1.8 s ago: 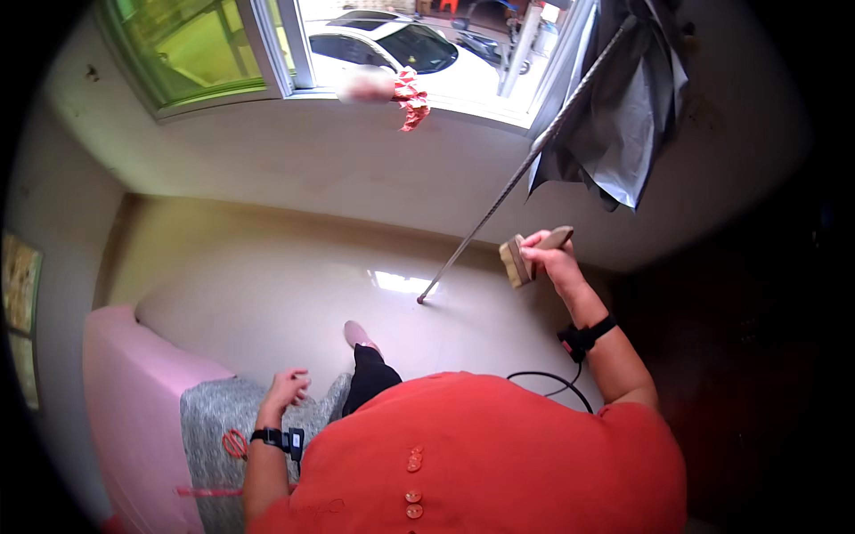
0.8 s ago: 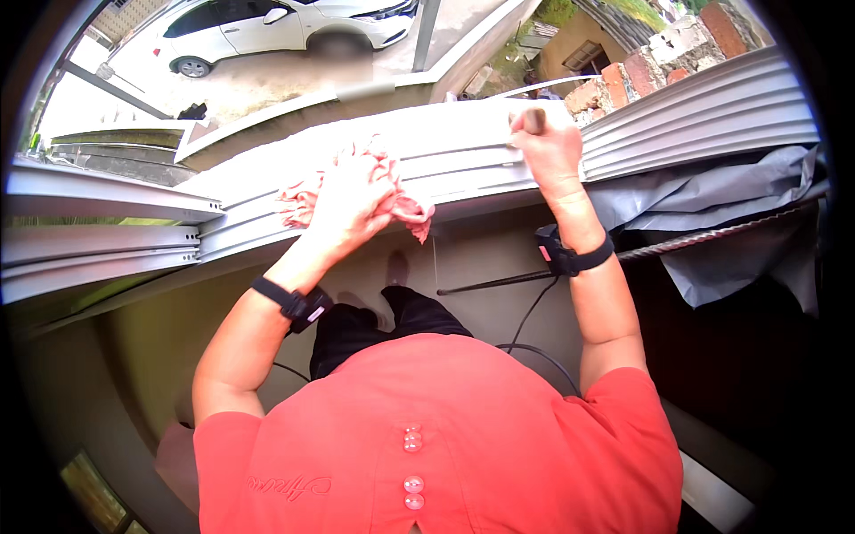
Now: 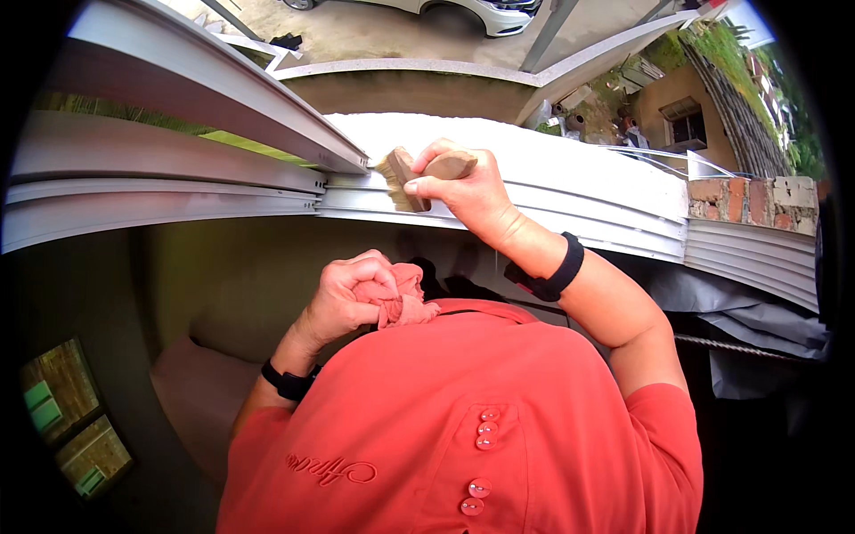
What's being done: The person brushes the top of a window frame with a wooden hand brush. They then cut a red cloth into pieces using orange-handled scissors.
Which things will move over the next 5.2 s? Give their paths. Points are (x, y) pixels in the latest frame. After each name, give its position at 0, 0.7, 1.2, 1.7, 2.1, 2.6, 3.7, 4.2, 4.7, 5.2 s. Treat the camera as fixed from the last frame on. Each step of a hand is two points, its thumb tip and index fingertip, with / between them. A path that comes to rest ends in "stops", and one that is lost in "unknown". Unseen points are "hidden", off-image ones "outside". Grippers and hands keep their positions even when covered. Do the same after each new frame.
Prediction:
wooden hand brush: (422, 175) (649, 199) (670, 229) (675, 247) (701, 272) (701, 249) (703, 212) (698, 228) (698, 230) (689, 249)
red cloth: (395, 296) (392, 245) (412, 190) (407, 194) stops
left hand: (390, 309)/(387, 294) (394, 255)/(391, 236) (454, 218)/(459, 193) (445, 208)/(449, 187) (436, 207)/(438, 186) (436, 209)/(439, 188) (431, 212)/(434, 189) (435, 209)/(436, 186) stops
right hand: (414, 185)/(423, 175) (638, 206)/(647, 201) (654, 233)/(661, 234) (671, 244)/(675, 247) (702, 261)/(703, 266) (704, 240)/(700, 252) (709, 220)/(710, 220) (695, 227)/(697, 230) (698, 223)/(702, 228) (690, 245)/(691, 248)

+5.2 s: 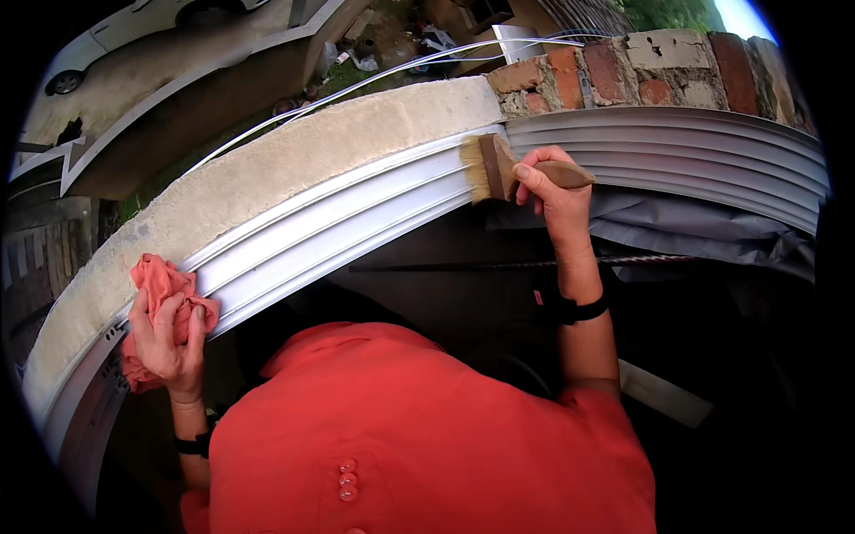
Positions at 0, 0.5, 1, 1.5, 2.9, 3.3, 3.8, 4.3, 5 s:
wooden hand brush: (518, 171) (492, 188) (473, 224) (512, 184) (541, 140) (531, 143) (527, 144) (550, 151) (517, 162)
right hand: (517, 168)/(521, 167) (507, 219)/(508, 203) (494, 251)/(494, 241) (525, 185)/(531, 186) (525, 129)/(539, 140) (516, 137)/(527, 145) (515, 143)/(525, 150) (540, 151)/(547, 158) (509, 172)/(519, 172)

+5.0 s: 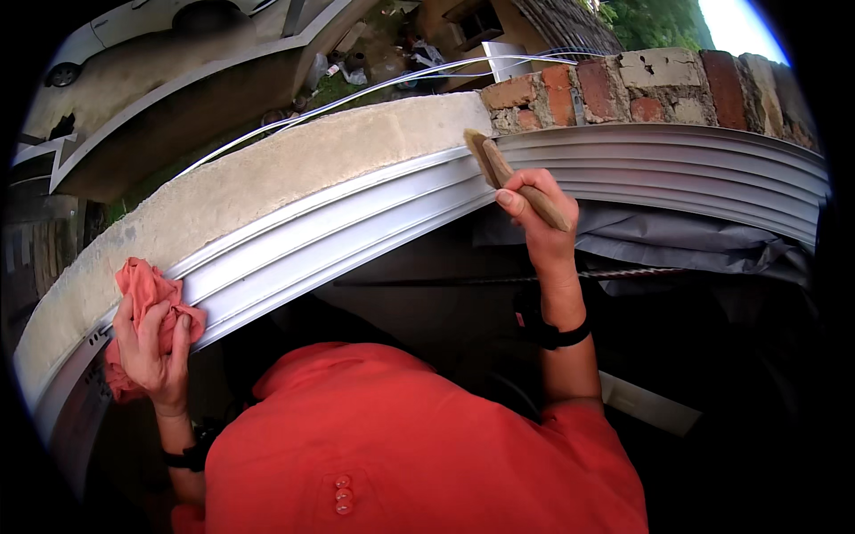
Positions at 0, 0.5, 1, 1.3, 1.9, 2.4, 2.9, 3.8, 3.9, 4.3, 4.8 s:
wooden hand brush: (509, 178) (520, 170) (498, 161) (499, 159) (527, 159) (532, 179) (522, 207) (523, 201) (526, 199) (539, 183) (532, 181)
right hand: (501, 188)/(511, 187) (510, 176)/(518, 176) (489, 160)/(503, 167) (485, 160)/(501, 161) (521, 151)/(535, 153) (539, 174)/(554, 163) (543, 202)/(549, 201) (542, 186)/(551, 191) (540, 184)/(551, 188) (540, 195)/(565, 196) (522, 213)/(537, 205)

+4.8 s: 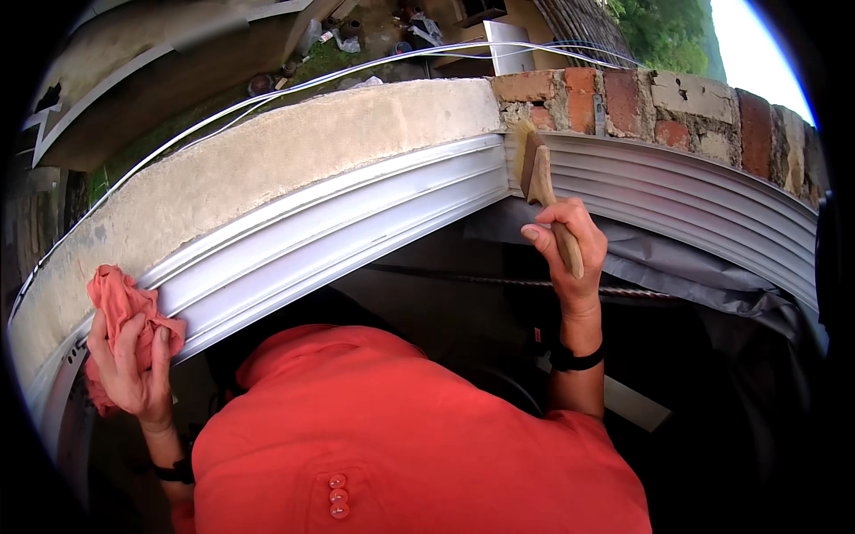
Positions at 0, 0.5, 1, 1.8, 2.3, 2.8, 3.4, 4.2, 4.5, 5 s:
wooden hand brush: (542, 190) (513, 194) (501, 175) (531, 163) (536, 143) (519, 193) (545, 176) (538, 163) (527, 145) (536, 98)
right hand: (527, 223)/(545, 217) (498, 226)/(511, 221) (476, 199)/(487, 199) (526, 186)/(538, 182) (521, 170)/(533, 167) (517, 210)/(529, 206) (537, 209)/(550, 206) (536, 186)/(543, 189) (514, 171)/(529, 167) (527, 107)/(533, 113)

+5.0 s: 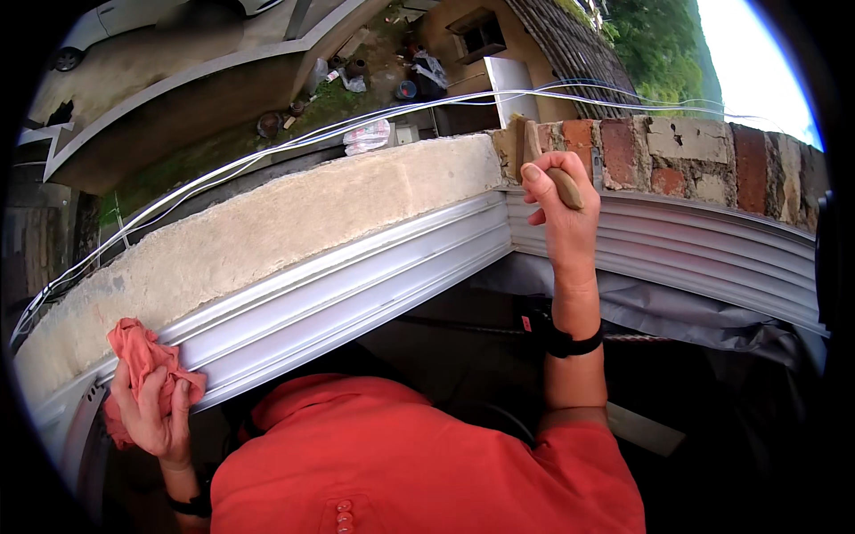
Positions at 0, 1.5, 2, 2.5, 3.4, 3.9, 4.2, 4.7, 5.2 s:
wooden hand brush: (538, 160) (510, 157) (522, 124) (514, 172) (485, 165) (391, 240) (345, 212) (95, 329) (55, 325)
red cloth: (150, 374) (155, 375) (156, 376) (156, 375) (154, 373) (154, 368) (143, 375) (151, 405) (151, 400)
left hand: (174, 383)/(158, 367) (179, 388)/(163, 372) (181, 392)/(164, 375) (180, 387)/(163, 371) (179, 384)/(163, 367) (186, 383)/(165, 369) (170, 389)/(156, 380) (197, 416)/(184, 409) (195, 408)/(184, 403)
right hand: (529, 170)/(535, 175) (494, 142)/(509, 148) (523, 126)/(530, 133) (509, 159)/(521, 167) (518, 156)/(517, 167) (423, 239)/(437, 231) (355, 220)/(377, 211) (74, 326)/(107, 305) (52, 350)/(69, 328)

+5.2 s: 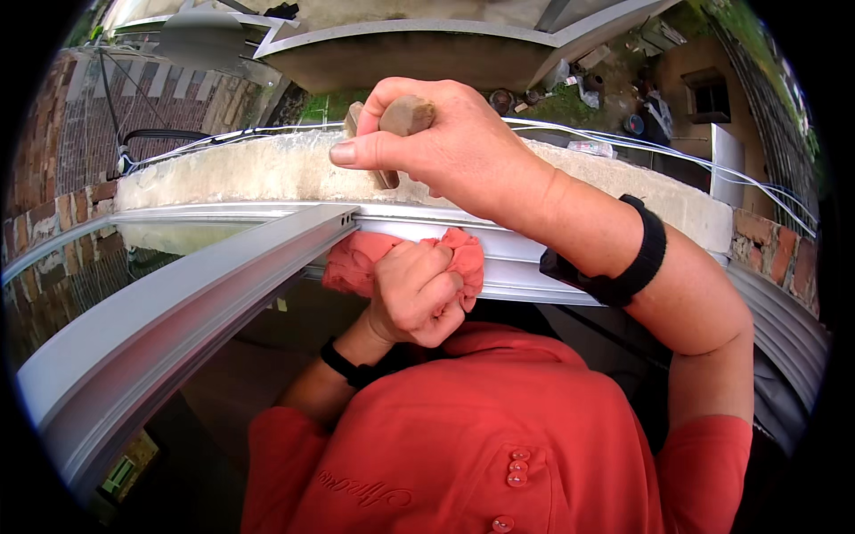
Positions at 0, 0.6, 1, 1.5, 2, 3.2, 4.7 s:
wooden hand brush: (383, 133) (605, 177) (456, 151) (741, 202) (745, 230) (729, 287) (745, 299)
left hand: (447, 294)/(450, 283) (446, 285)/(449, 280) (444, 283)/(447, 276) (434, 283)/(440, 274) (428, 281)/(437, 274) (411, 276)/(420, 270) (422, 271)/(433, 272)
right hand: (363, 150)/(396, 148) (615, 172)/(618, 173) (453, 158)/(458, 155) (734, 199)/(738, 206) (745, 228)/(744, 234) (715, 298)/(722, 303) (739, 284)/(743, 298)

